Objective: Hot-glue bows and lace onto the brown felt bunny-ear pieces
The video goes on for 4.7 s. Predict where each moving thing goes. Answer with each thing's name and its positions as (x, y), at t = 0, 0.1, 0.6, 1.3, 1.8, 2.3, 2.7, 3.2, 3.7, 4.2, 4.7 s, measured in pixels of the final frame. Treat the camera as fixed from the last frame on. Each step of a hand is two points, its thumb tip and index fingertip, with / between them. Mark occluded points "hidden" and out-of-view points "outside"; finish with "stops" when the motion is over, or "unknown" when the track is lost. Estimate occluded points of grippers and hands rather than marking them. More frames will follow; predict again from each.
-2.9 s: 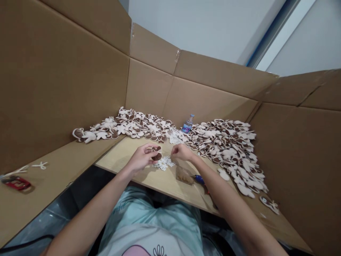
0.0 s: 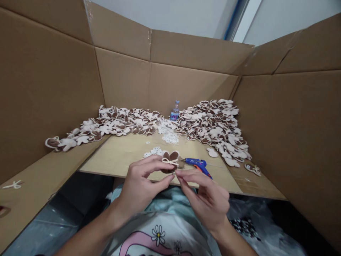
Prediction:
brown felt bunny piece with bow: (169, 161) (170, 162) (170, 163) (170, 163) (175, 169) (169, 167) (174, 172) (176, 179) (264, 68) hidden hidden
small white lace piece: (175, 173) (175, 173) (175, 172) (176, 176) (179, 181) (178, 182) (177, 182) (177, 188) hidden hidden hidden
left hand: (171, 175)/(175, 168) (171, 175)/(175, 169) (172, 175)/(175, 172) (174, 176)/(174, 172) (178, 186)/(174, 181) (176, 181)/(164, 174) (179, 188)/(175, 176) (178, 195)/(179, 183) (139, 137)/(142, 143) (140, 145)/(136, 144) (117, 145)/(115, 137)
right hand: (183, 183)/(182, 179) (182, 183)/(181, 179) (182, 183)/(181, 180) (181, 182)/(186, 176) (180, 184)/(188, 174) (176, 196)/(178, 169) (183, 173)/(175, 166) (180, 169)/(178, 178) (196, 155)/(195, 140) (205, 156)/(202, 156) (200, 173)/(204, 173)

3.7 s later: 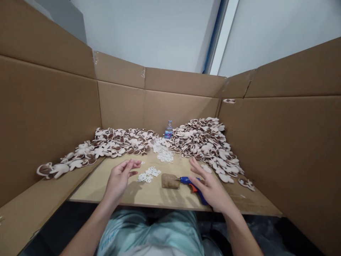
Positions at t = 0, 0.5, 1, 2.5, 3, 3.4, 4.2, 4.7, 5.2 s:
brown felt bunny piece with bow: hidden hidden hidden (127, 153) (161, 179) (169, 187) (157, 181) (155, 179) (154, 178)
blue hot glue gun: (192, 183) (192, 183) (194, 185) (193, 168) (181, 170) (179, 174) (182, 172) stops
left hand: (135, 159)/(138, 165) (136, 167)/(132, 166) (113, 168)/(111, 160) (129, 148)/(126, 147) (165, 182)/(155, 177) (170, 188)/(167, 193) (166, 190)/(162, 179) (164, 189)/(159, 177) (164, 189)/(159, 177)
right hand: (188, 174)/(188, 159) (198, 175)/(196, 175) (197, 193)/(200, 194) (194, 177)/(195, 177) (174, 185)/(180, 180) (172, 189)/(177, 184) (182, 183)/(183, 180) (185, 185)/(186, 186) (187, 184)/(188, 184)

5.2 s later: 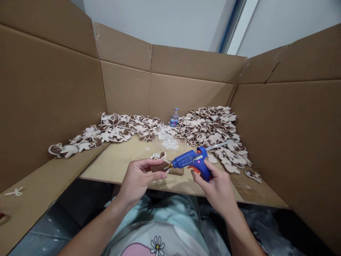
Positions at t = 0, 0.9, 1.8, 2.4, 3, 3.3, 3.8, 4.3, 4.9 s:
brown felt bunny piece with bow: (159, 164) (158, 163) (145, 151) (142, 152) (142, 153) (142, 153) (145, 155) (154, 157) (158, 160)
blue hot glue gun: (194, 159) (200, 159) (199, 169) (179, 172) stops
small white lace piece: hidden hidden hidden hidden (160, 154) (160, 151) (165, 155) (167, 168) (164, 169)
left hand: (169, 175)/(164, 162) (167, 173)/(162, 161) (153, 158)/(149, 148) (151, 158)/(147, 148) (150, 159)/(147, 150) (150, 161)/(148, 151) (153, 162)/(152, 152) (162, 170)/(161, 157) (164, 171)/(164, 165)
right hand: (193, 171)/(193, 171) (196, 170)/(195, 169) (197, 175)/(201, 179) unknown

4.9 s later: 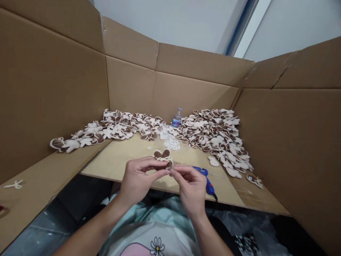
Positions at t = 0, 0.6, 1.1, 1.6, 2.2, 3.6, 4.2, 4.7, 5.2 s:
brown felt bunny piece with bow: (164, 159) (165, 163) (167, 166) (168, 170) (176, 179) hidden hidden hidden hidden
small white lace piece: (169, 169) (172, 173) (172, 176) (174, 182) (176, 187) hidden hidden hidden hidden
left hand: (169, 172)/(169, 165) (170, 175)/(167, 173) (172, 178)/(166, 174) (175, 186)/(166, 178) (175, 187)/(175, 183) (147, 150)/(148, 152) (166, 166)/(159, 166) (185, 207)/(193, 204) (187, 212)/(196, 214)
right hand: (171, 170)/(173, 170) (172, 174)/(175, 173) (177, 182)/(181, 171) (184, 171)/(185, 177) (181, 176)/(177, 182) (195, 162)/(196, 165) (192, 175)/(194, 179) (194, 206)/(194, 204) (196, 212)/(190, 212)

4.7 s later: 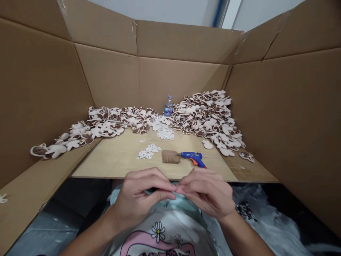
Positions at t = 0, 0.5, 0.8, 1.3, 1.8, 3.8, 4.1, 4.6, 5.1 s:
heap of brown and white felt bunny pieces: (104, 124) (104, 124) (104, 124) (104, 124) (104, 124) (104, 124) (108, 126) (112, 126) (117, 133)
left hand: (173, 195)/(179, 192) (175, 200)/(182, 201) (175, 202)/(181, 206) (175, 202)/(184, 199) (174, 203)/(184, 196) (100, 175)/(102, 183) (97, 126)/(85, 126) (98, 121)/(86, 125) (113, 129)/(110, 128)
right hand: (182, 193)/(180, 192) (184, 198)/(176, 200) (186, 204)/(176, 199) (184, 198)/(177, 198) (180, 196)/(177, 198) (186, 155)/(182, 152) (157, 133)/(155, 131) (147, 114)/(149, 110) (137, 118)/(140, 115)

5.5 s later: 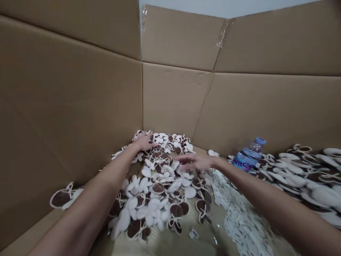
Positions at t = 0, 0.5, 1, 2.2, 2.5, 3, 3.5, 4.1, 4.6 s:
heap of brown and white felt bunny pieces: (157, 183) (157, 184) (156, 189) (136, 201) stops
left hand: (158, 145)/(153, 135) (154, 153)/(154, 153) (156, 148)/(157, 141) outside unknown
right hand: (180, 168)/(173, 159) (183, 145)/(184, 138) (174, 166)/(169, 165) outside unknown

